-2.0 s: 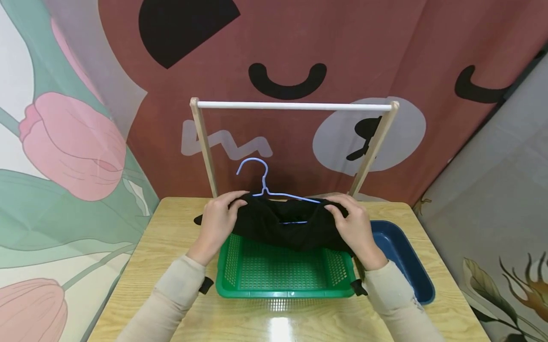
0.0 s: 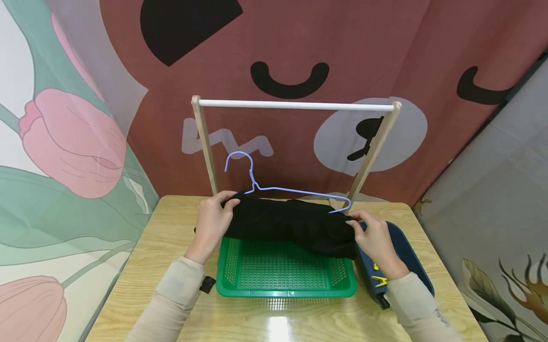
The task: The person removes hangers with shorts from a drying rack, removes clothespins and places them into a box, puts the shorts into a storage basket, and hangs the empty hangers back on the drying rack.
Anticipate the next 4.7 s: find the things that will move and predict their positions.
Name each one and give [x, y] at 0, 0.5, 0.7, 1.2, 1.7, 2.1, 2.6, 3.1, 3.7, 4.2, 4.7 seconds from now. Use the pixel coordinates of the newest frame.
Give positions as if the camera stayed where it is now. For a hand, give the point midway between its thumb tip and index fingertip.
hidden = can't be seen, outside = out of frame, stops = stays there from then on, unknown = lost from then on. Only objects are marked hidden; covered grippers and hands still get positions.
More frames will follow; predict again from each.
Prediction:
black shorts: [288, 223] [286, 225] [286, 226] [286, 227] [287, 232] [288, 234] [289, 236] [291, 237] stops
light blue wire hanger: [255, 199] [255, 200] [258, 201] [262, 203] [265, 205] [268, 206] [271, 208] [275, 210] [280, 213] [284, 212] [297, 211]
left hand: [240, 196] [240, 199] [242, 200] [246, 201] [248, 201] [251, 201] [253, 203] [257, 205] stops
right hand: [351, 219] [337, 232] [331, 238] [318, 257] [312, 265] [308, 262] [310, 243] [324, 212] [325, 214] [329, 213] [342, 212]

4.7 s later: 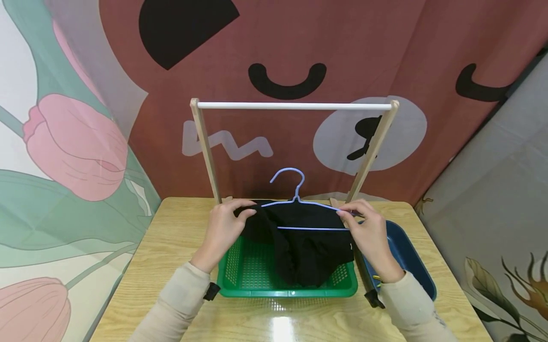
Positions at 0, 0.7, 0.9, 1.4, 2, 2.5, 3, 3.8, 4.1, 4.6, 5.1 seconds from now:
light blue wire hanger: [296, 211] [322, 210] [326, 210] [338, 212] [357, 208] [353, 211] [351, 212] [352, 213] [352, 214] [349, 215] [347, 215]
left hand: [258, 207] [252, 208] [248, 209] [245, 209] [250, 217] [260, 237] [260, 240] [242, 211] [231, 201] [214, 180] [207, 162]
right hand: [342, 212] [367, 212] [371, 213] [384, 217] [403, 219] [398, 221] [396, 222] [395, 223] stops

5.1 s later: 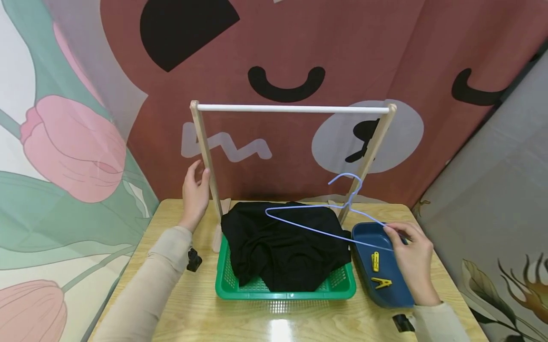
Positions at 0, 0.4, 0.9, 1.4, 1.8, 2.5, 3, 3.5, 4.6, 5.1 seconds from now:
light blue wire hanger: [345, 218] [344, 218] [336, 217] [326, 199] [314, 180] [306, 151] [308, 153] [305, 160] [298, 160] [297, 161]
right hand: [390, 227] [387, 227] [379, 223] [369, 204] [359, 185] [355, 153] [354, 155] [350, 162] [344, 183] [349, 195]

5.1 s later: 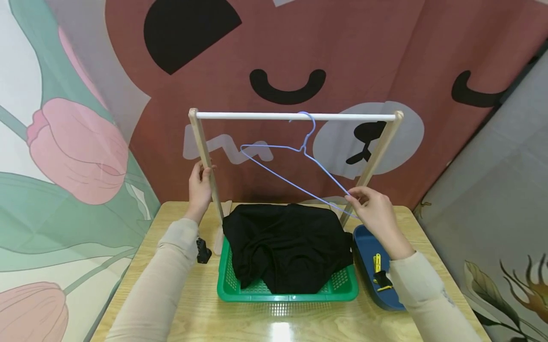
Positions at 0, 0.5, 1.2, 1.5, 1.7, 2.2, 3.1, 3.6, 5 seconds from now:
black shorts: [287, 246] [287, 246] [287, 246] [287, 246] [287, 246] [287, 246] [287, 246] [286, 246] [274, 244]
left hand: [212, 162] [206, 166] [203, 193] [208, 211] [213, 225] [224, 250] [224, 259] stops
right hand: [350, 196] [358, 206] [360, 215] [361, 219] [361, 220] [359, 231] [344, 235] [342, 234] [281, 266]

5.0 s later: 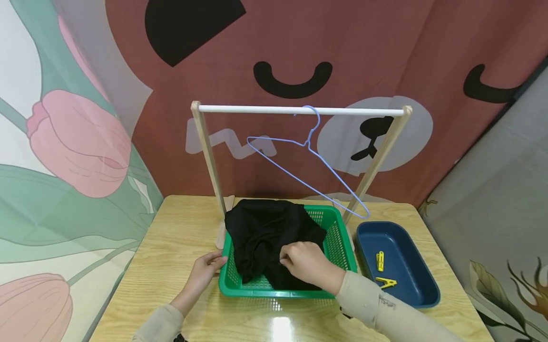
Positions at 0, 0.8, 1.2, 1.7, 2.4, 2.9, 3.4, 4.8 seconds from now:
left hand: [226, 255] [226, 255] [226, 255] [226, 255] [227, 255] [228, 248] [244, 225] [245, 205]
right hand: [283, 263] [285, 248] [297, 239] [318, 235] [347, 237] [352, 246] stops

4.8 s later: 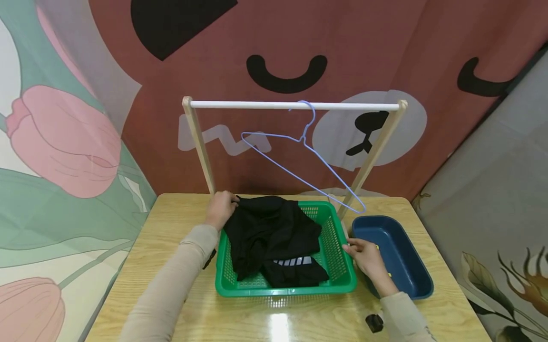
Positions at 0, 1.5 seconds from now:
left hand: [240, 202] [272, 248]

